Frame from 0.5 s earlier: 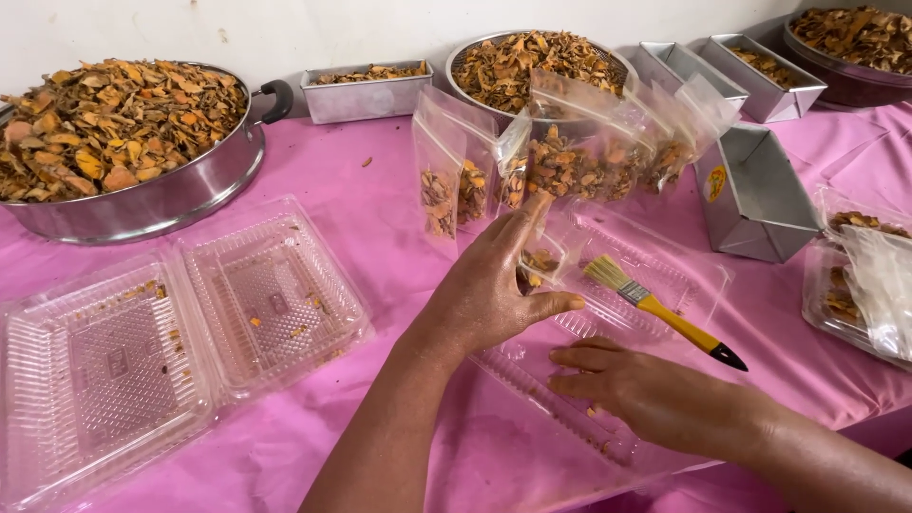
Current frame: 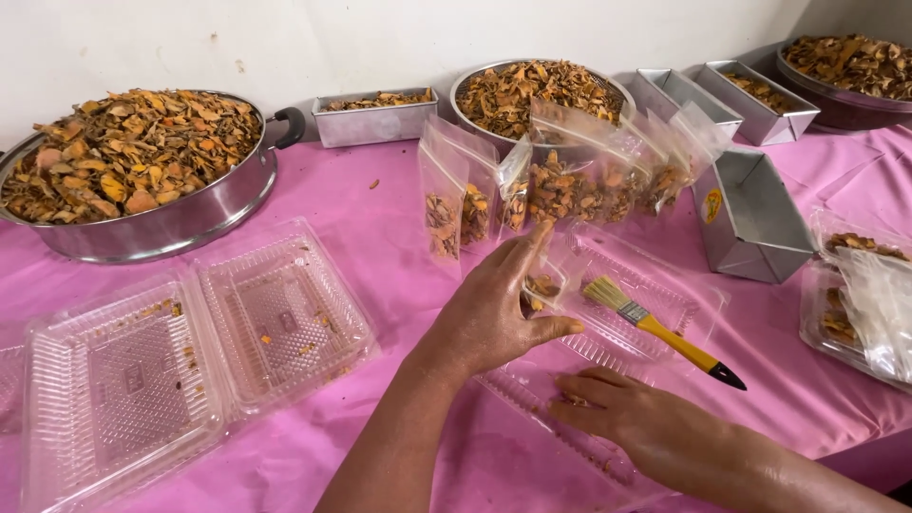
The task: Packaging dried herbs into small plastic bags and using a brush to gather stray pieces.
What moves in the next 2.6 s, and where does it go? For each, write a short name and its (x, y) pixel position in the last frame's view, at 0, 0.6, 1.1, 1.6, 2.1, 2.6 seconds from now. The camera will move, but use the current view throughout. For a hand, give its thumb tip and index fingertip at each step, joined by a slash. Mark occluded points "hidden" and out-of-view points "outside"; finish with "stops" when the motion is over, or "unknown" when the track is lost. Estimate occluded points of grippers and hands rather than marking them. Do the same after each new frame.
small open plastic bag of dried herbs: (542, 289) (544, 294) (547, 292) (563, 307) (554, 288) (553, 290)
pinch of dried herb pieces: (577, 403) (582, 427) (575, 400) (580, 282) hidden hidden
left hand: (579, 334)/(547, 215) (579, 335)/(552, 225) (580, 340)/(556, 223) (595, 354)/(578, 238) (589, 337)/(561, 216) (588, 342)/(562, 224)
right hand: (636, 419)/(547, 410) (611, 419)/(566, 421) (590, 402)/(567, 411) (582, 285)/(562, 272) (601, 397)/(564, 366) (574, 435)/(562, 447)

